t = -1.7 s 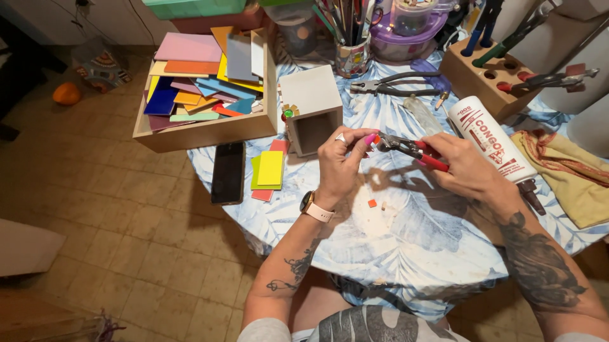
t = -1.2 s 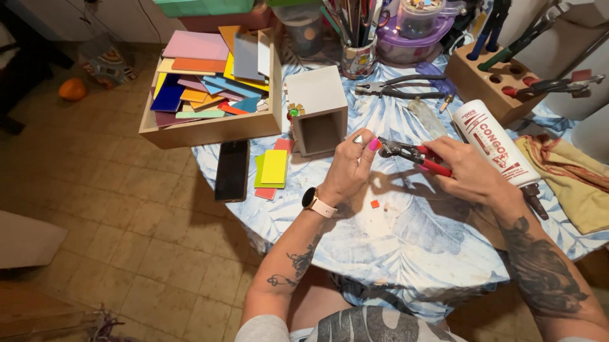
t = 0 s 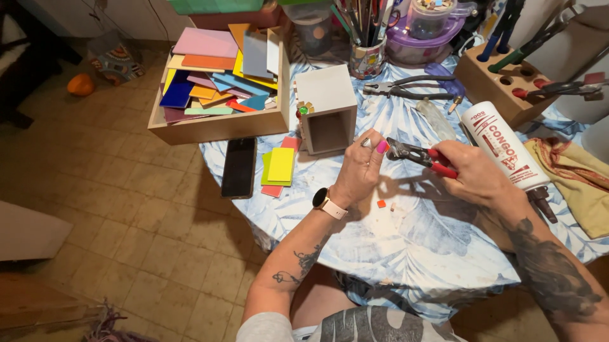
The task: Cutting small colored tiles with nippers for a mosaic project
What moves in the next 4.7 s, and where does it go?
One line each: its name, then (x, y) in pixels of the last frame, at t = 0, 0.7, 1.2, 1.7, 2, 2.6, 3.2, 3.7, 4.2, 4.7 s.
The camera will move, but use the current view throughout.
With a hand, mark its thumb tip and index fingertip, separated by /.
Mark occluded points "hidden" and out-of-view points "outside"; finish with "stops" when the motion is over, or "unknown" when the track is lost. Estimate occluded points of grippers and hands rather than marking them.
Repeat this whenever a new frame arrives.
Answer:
right hand: (433, 170)/(437, 165) (430, 173)/(425, 152) (431, 176)/(425, 154) (437, 174)/(434, 165) (436, 173)/(428, 156) stops

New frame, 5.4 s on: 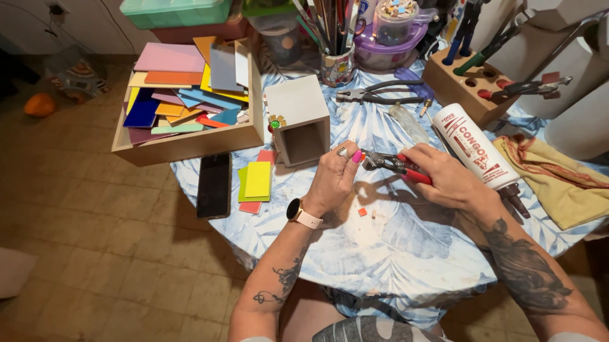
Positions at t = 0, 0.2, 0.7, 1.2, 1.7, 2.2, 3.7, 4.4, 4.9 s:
left hand: (358, 152)/(356, 167) (357, 152)/(355, 167) (358, 152)/(356, 168) (360, 159)/(350, 171) (356, 152)/(345, 169) (356, 152)/(356, 166) (359, 154)/(358, 168) (358, 158)/(358, 170) (360, 165)/(356, 175)

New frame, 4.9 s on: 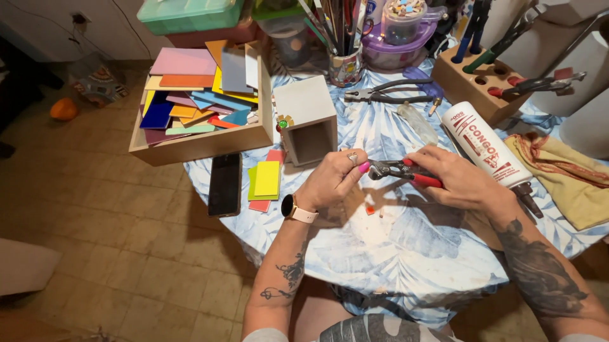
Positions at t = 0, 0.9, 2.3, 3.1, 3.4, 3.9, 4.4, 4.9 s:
right hand: (423, 190)/(406, 158) (423, 186)/(410, 159) (424, 183)/(410, 161) (422, 181)/(410, 162) (417, 181)/(408, 158) (418, 179)/(409, 157) (419, 180)/(409, 160) (424, 185)/(411, 165)

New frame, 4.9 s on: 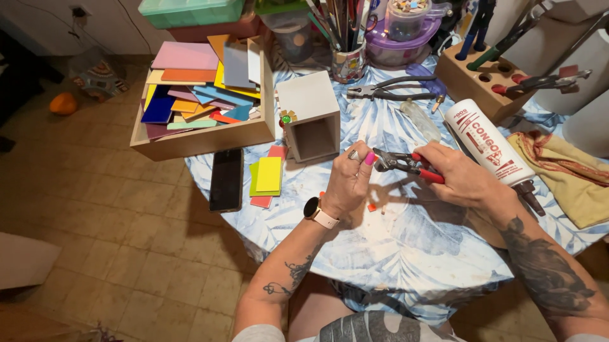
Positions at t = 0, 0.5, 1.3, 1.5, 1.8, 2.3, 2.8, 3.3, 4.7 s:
left hand: (370, 154)/(369, 168) (370, 155)/(355, 172) (373, 162)/(362, 173) (373, 162)/(362, 173) (372, 154)/(369, 166) (371, 153)/(371, 167) (374, 156)/(361, 173) (376, 158)/(365, 171) (370, 156)/(356, 176)

